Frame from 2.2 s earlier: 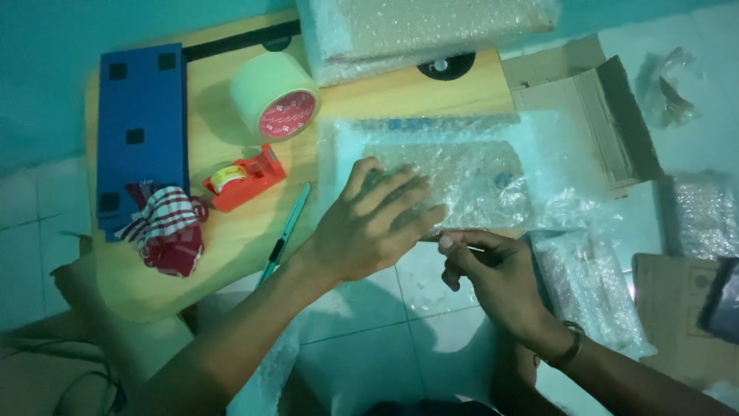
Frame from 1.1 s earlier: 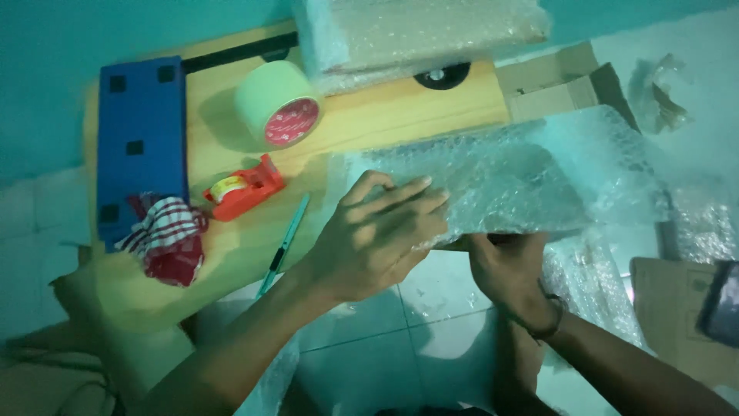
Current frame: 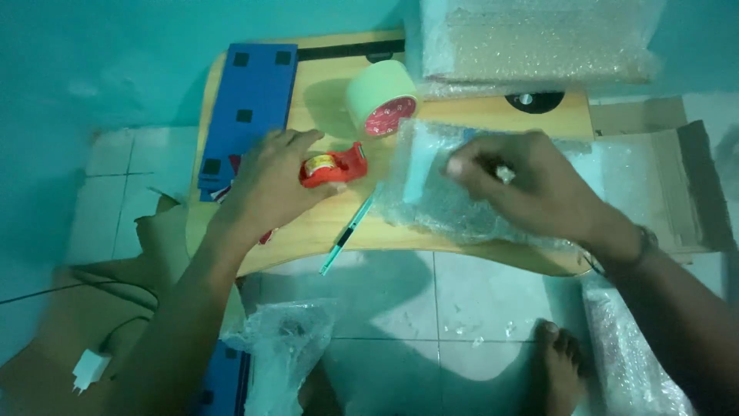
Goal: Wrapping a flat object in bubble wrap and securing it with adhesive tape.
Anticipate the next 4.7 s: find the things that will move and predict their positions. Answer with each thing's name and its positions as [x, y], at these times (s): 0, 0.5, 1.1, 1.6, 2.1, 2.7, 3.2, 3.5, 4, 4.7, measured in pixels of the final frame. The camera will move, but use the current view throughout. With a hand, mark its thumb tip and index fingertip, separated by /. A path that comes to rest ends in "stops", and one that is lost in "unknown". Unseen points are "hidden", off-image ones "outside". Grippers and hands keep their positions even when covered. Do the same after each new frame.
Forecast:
red tape dispenser: [334, 168] [394, 178] [413, 183] [417, 174] [432, 186] [453, 198] [475, 198] [478, 204] [366, 162] [363, 175]
left hand: [336, 187]/[317, 134] [379, 197]/[387, 147] [393, 187]/[414, 159] [379, 174]/[404, 148] [400, 196]/[424, 152] [423, 207]/[448, 164] [435, 204]/[474, 191] [441, 208]/[484, 200] [349, 182]/[367, 148] [427, 215]/[426, 188]
right hand: [455, 180]/[447, 177] [415, 185]/[422, 154] [460, 205]/[451, 187] [485, 200]/[473, 204] [488, 214]/[502, 221] [511, 221]/[523, 233] [525, 215]/[534, 230] [527, 225]/[537, 235] [640, 247]/[634, 240] [580, 290]/[577, 281]

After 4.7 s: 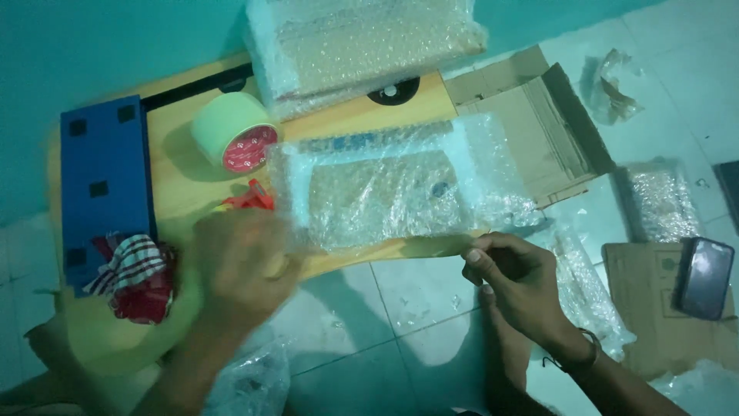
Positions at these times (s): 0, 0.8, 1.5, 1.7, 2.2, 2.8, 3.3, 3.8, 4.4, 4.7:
flat package in bubble wrap: [393, 187] [399, 188] [401, 193] [390, 195] [384, 206] [400, 211] [468, 199] [434, 238] [409, 255] [408, 262]
left hand: [308, 240]/[289, 218] [467, 229]/[460, 214] [467, 229]/[460, 231] [452, 230]/[457, 231] [431, 275]/[439, 244] [320, 240]/[321, 220] [439, 191]/[440, 132] [387, 188]/[386, 182] [365, 176]/[373, 169] [359, 176]/[371, 163]
right hand: [472, 260]/[469, 252] [464, 246]/[455, 240] [456, 234]/[472, 215] [474, 253]/[491, 194] [526, 245]/[513, 239] [507, 241]/[493, 253] [598, 202]/[587, 205] [496, 144]/[497, 153] [421, 172]/[441, 189] [430, 169]/[433, 187]

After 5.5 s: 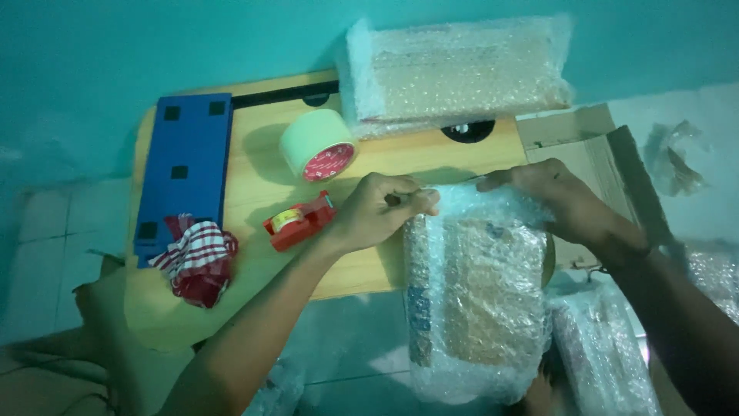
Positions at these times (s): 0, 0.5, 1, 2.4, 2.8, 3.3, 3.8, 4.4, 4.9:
flat package in bubble wrap: [477, 289] [479, 280] [472, 265] [472, 265] [472, 265] [472, 265] [472, 265] [486, 258] [489, 259]
red tape dispenser: [299, 222] [298, 225] [298, 228] [371, 226] [377, 224] [352, 216] [303, 224] stops
left hand: [431, 202]/[435, 210] [374, 198]/[396, 183] [295, 267]/[275, 242] [324, 239]/[364, 208] [337, 240]/[365, 209] [326, 240]/[342, 200] [294, 251]/[293, 201] [448, 165]/[409, 131] [447, 173]/[449, 170]
right hand: [518, 177]/[485, 192] [501, 193]/[488, 174] [495, 177]/[479, 155] [438, 239]/[474, 245] [438, 242]/[473, 245] [539, 189]/[524, 221] [534, 192]/[536, 171] [523, 164]/[569, 120] [550, 173]/[597, 100]

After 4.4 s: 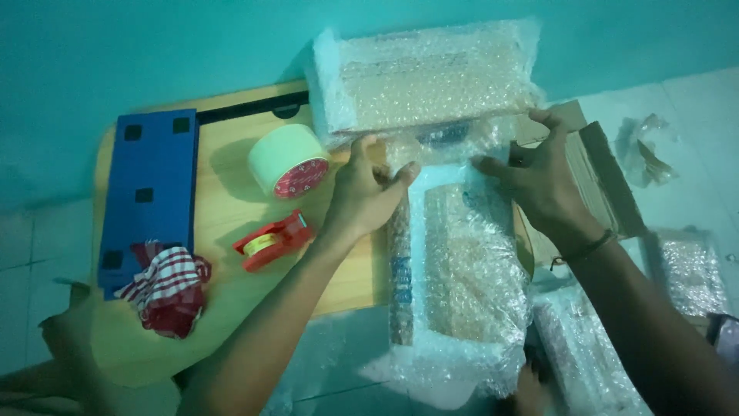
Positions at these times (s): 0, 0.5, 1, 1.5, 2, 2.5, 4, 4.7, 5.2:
flat package in bubble wrap: [457, 260] [459, 262] [460, 275] [468, 282] [458, 282] [461, 282] [471, 293] [476, 292] [471, 305]
left hand: [413, 171]/[374, 139] [412, 179]/[415, 176] [411, 221]/[429, 204] [412, 229]/[440, 217] [412, 239]/[446, 225] [422, 245]/[452, 235] [433, 260]/[461, 258] [431, 261]/[462, 255] [432, 267]/[469, 255]
right hand: [486, 165]/[526, 120] [509, 174]/[547, 101] [516, 201]/[546, 131] [637, 117]/[601, 122] [479, 253]/[470, 209] [497, 277]/[481, 275] [509, 297]/[485, 284] [521, 319]/[504, 309] [662, 293]/[621, 288]

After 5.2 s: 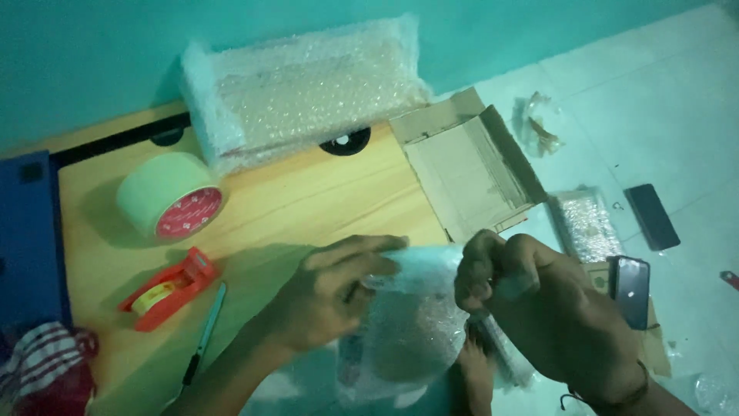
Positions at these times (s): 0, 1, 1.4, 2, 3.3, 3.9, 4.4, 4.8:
flat package in bubble wrap: [406, 318] [389, 309] [389, 309] [389, 309] [389, 309] [389, 309] [389, 321] [386, 323]
left hand: [360, 291]/[393, 272] [396, 260]/[408, 217] [402, 261]/[409, 210] [451, 249]/[438, 224] [360, 182]/[368, 187] [334, 188]/[321, 156] [348, 240]/[354, 232] [358, 248]/[359, 223]
right hand: [556, 294]/[526, 290] [415, 265]/[391, 233] [426, 265]/[417, 247] [482, 238]/[461, 244] [413, 221]/[416, 252] [411, 188]/[420, 215] [384, 157]/[386, 178] [364, 177]/[367, 191]

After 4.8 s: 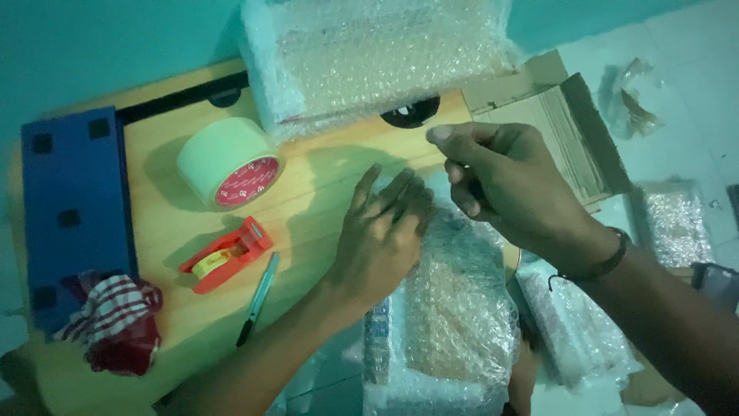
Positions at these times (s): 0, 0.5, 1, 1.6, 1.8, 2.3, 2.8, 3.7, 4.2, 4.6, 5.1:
flat package in bubble wrap: [441, 303] [442, 288] [438, 283] [432, 291] [430, 287] [427, 298] [427, 305] [431, 307] [432, 303] [430, 299] [436, 271]
left hand: [419, 219]/[425, 194] [427, 210]/[428, 194] [433, 207]/[434, 169] [424, 206]/[433, 174] [425, 211]/[435, 176] [443, 209]/[440, 180] [436, 211]/[438, 192] [429, 214]/[449, 187] [425, 201]/[437, 158] [390, 220]/[399, 170] [366, 289]/[359, 236]
right hand: [447, 142]/[445, 159] [458, 190]/[446, 201] [455, 200]/[454, 234] [466, 206]/[482, 231] [482, 219]/[486, 250] [494, 269]/[504, 310] [467, 226]/[472, 203] [471, 281]/[458, 233] [456, 277]/[458, 250] [449, 272]/[441, 186] [474, 240]/[477, 131]

